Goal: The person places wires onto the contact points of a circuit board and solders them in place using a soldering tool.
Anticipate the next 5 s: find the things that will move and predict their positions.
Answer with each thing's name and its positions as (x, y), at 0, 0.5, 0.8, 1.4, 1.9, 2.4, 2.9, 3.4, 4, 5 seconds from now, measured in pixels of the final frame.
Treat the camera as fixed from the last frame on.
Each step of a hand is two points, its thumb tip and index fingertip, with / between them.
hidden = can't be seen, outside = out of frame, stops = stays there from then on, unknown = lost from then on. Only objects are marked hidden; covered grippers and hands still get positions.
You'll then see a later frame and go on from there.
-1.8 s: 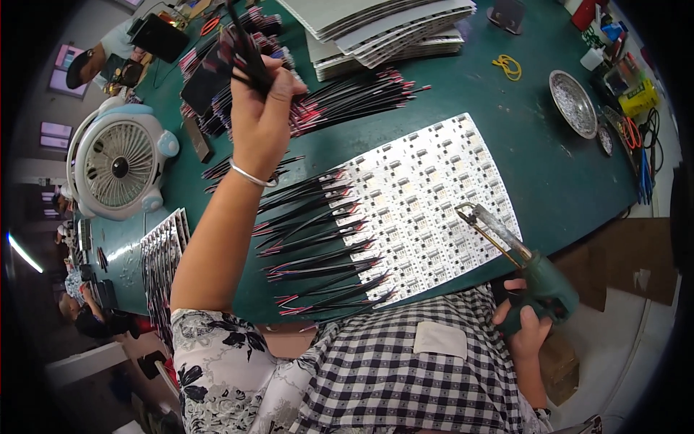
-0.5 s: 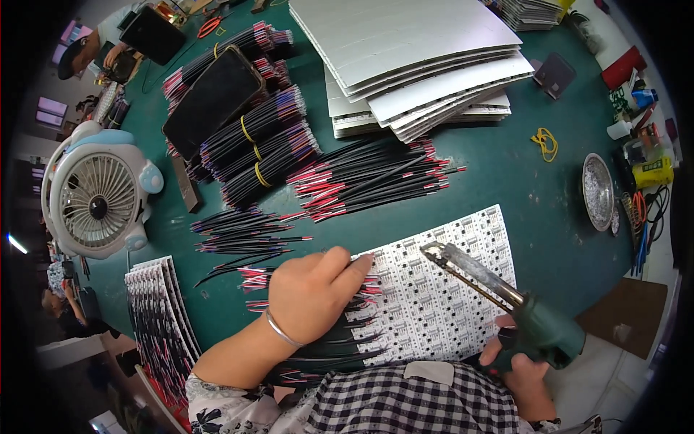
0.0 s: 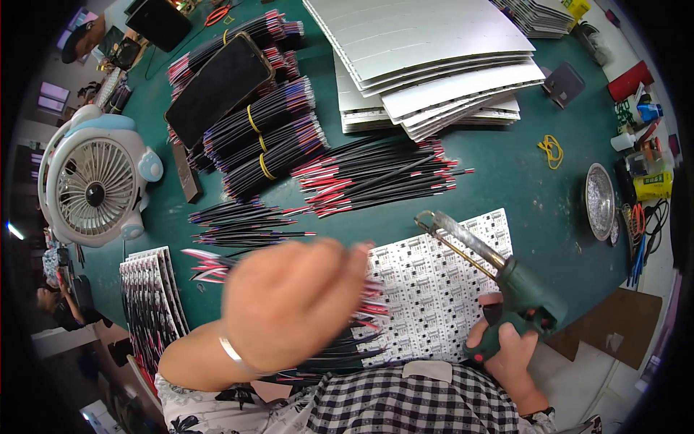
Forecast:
green soldering gun: (518, 288) (490, 323) (481, 322) (483, 327) (481, 326) (490, 335) (480, 332) (504, 334) (504, 314) (481, 338)
bunch of black wires with red and white ends: (287, 284) (321, 288) (321, 284) (321, 285) (321, 283) (320, 283) (321, 281) (320, 281) (318, 319) (323, 301)
left hand: (338, 283)/(357, 252) (356, 284)/(381, 264) (361, 280)/(383, 261) (368, 277)/(382, 261) (358, 283)/(383, 263) (369, 278)/(382, 263) (366, 278)/(381, 268) (367, 279)/(380, 269) (361, 317)/(375, 291) (365, 296)/(384, 279)
right hand: (501, 329)/(494, 292) (464, 352)/(462, 338) (460, 350)/(461, 332) (459, 354)/(459, 335) (460, 356)/(462, 338) (460, 359)/(468, 330) (461, 362)/(460, 346) (472, 364)/(472, 332) (484, 352)/(482, 309) (461, 368)/(464, 347)

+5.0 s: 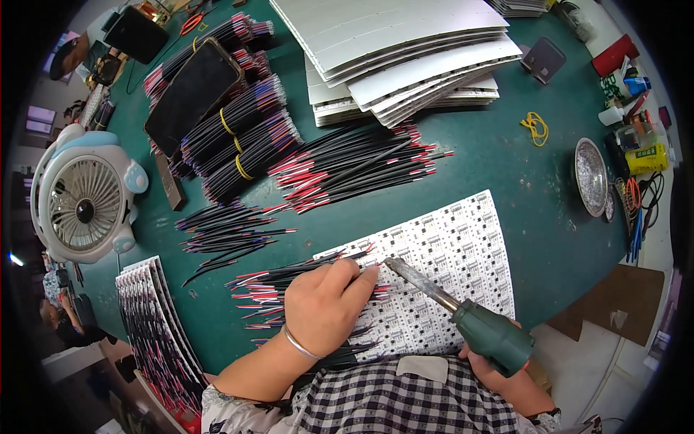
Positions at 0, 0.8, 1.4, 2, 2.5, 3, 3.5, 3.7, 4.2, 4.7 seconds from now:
green soldering gun: (478, 324) (480, 326) (482, 326) (483, 329) (480, 328) (508, 332) (492, 337) (490, 339) (478, 337) (481, 343)
bunch of black wires with red and white ends: (311, 296) (310, 295) (310, 296) (311, 296) (310, 296) (309, 295) (313, 315) (318, 308) stops
left hand: (355, 288)/(372, 270) (352, 290)/(372, 272) (349, 290)/(371, 272) (354, 287)/(373, 272) (354, 287)/(372, 274) (351, 289)/(371, 273) (361, 306)/(372, 290) (363, 301)/(377, 290) (370, 301)/(378, 288) (371, 299)/(378, 287)
right hand: (460, 357)/(461, 335) (463, 354)/(461, 334) (461, 357)/(458, 338) (461, 359)/(460, 339) (461, 361)/(461, 343) (476, 366)/(478, 330) (471, 362)/(473, 339) (466, 364)/(467, 347) (458, 362)/(460, 347) (460, 364)/(459, 356)

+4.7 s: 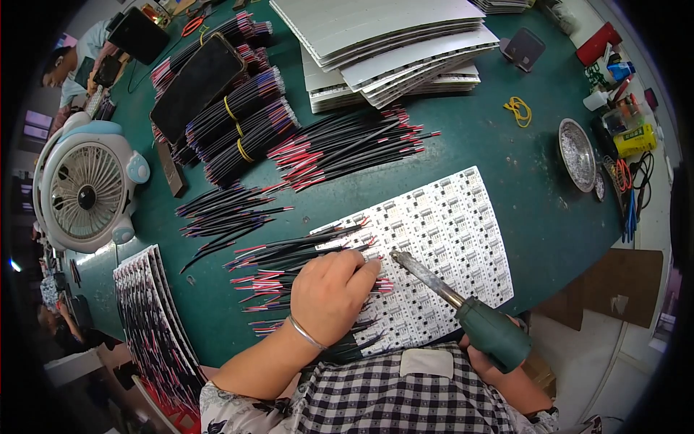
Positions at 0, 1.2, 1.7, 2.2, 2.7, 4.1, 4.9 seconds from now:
green soldering gun: (481, 321) (483, 325) (477, 325) (492, 324) (497, 333) (483, 338) (474, 340)
bunch of black wires with red and white ends: (314, 288) (315, 287) (315, 286) (314, 286) (317, 326) (320, 307) (319, 306)
left hand: (367, 277)/(374, 264) (358, 283)/(375, 268) (358, 281)/(376, 269) (357, 283)/(376, 269) (355, 315)/(374, 298) (370, 294)/(377, 281) (361, 299)/(381, 282)
right hand: (461, 345)/(460, 336) (458, 350)/(462, 329) (458, 350)/(457, 334) (467, 352)/(465, 323) (477, 355)/(469, 326) (463, 355)/(468, 329) (452, 360)/(456, 339)

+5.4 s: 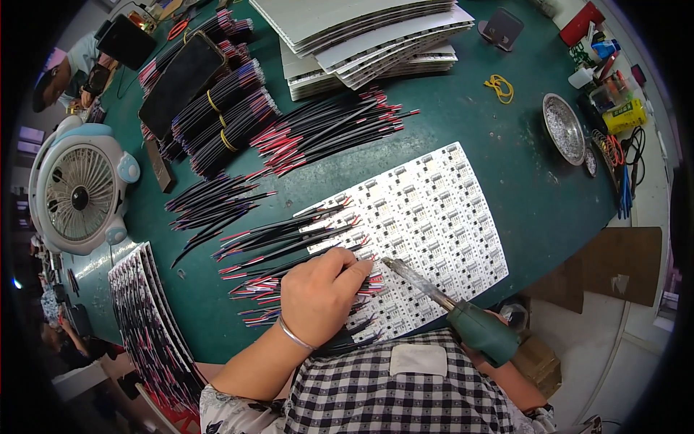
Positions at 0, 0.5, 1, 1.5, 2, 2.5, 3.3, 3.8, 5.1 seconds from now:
green soldering gun: (472, 323) (470, 324) (484, 320) (484, 322) (480, 326) (486, 314) (476, 323) (480, 324) (475, 331)
bunch of black wires with red and white ends: (307, 291) (305, 287) (304, 288) (317, 318) (316, 310) (316, 330) (316, 308) stops
left hand: (349, 285)/(367, 265) (347, 276)/(365, 265) (342, 277)/(364, 265) (358, 310)/(367, 294) (357, 298)/(373, 282) (347, 325)/(369, 307) (366, 294)/(375, 279) (357, 294)/(376, 280) (354, 292)/(375, 282)
right hand: (450, 345)/(459, 315) (450, 349)/(451, 323) (454, 340)/(460, 315) (457, 340)/(464, 316) (458, 345)/(463, 322) (466, 343)/(464, 317) (457, 346)/(459, 326) (458, 348)/(461, 327) (455, 354)/(457, 331)

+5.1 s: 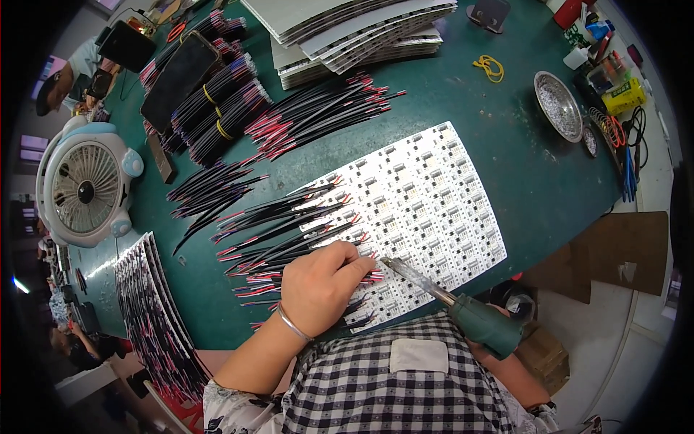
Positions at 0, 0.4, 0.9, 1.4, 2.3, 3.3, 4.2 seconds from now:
green soldering gun: (475, 316) (497, 313) (490, 322) (480, 320) (480, 322) (477, 325) (491, 330)
bunch of black wires with red and white ends: (308, 285) (306, 288) (314, 303) (317, 304) (315, 300) (315, 299) (325, 321)
left hand: (348, 274)/(368, 263) (348, 284)/(369, 263) (356, 293)/(370, 279) (368, 290)/(375, 279) (362, 293)/(374, 279) (356, 288)/(375, 280) (360, 312)/(381, 298)
right hand: (454, 340)/(456, 316) (472, 333)/(469, 311) (467, 344)/(473, 320) (463, 342)/(469, 318) (460, 343)/(464, 324) (461, 345)/(461, 326) (469, 355)/(478, 331)

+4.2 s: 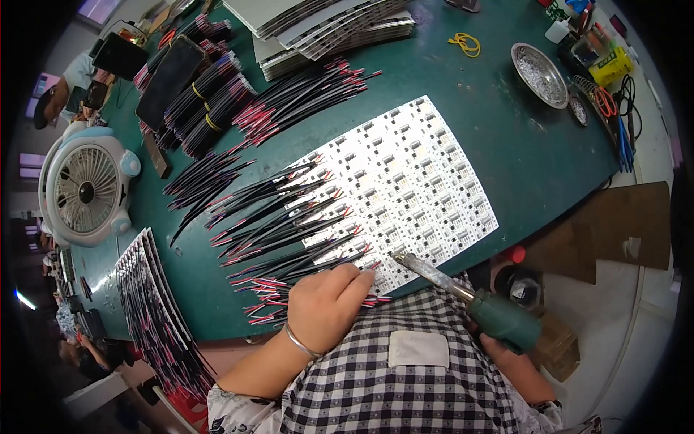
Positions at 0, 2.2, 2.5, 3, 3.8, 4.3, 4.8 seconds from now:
green soldering gun: (492, 310) (480, 317) (502, 314) (493, 315) (498, 317) (492, 319) (491, 320)
left hand: (352, 292)/(371, 276) (351, 285)/(374, 272) (353, 290)/(374, 271) (358, 297)/(374, 281) (365, 300)/(381, 287) (374, 300)/(385, 285) (376, 298)/(384, 285)
right hand: (471, 337)/(478, 311) (464, 336)/(464, 318) (477, 334)/(476, 316) (475, 336)/(475, 320) stops

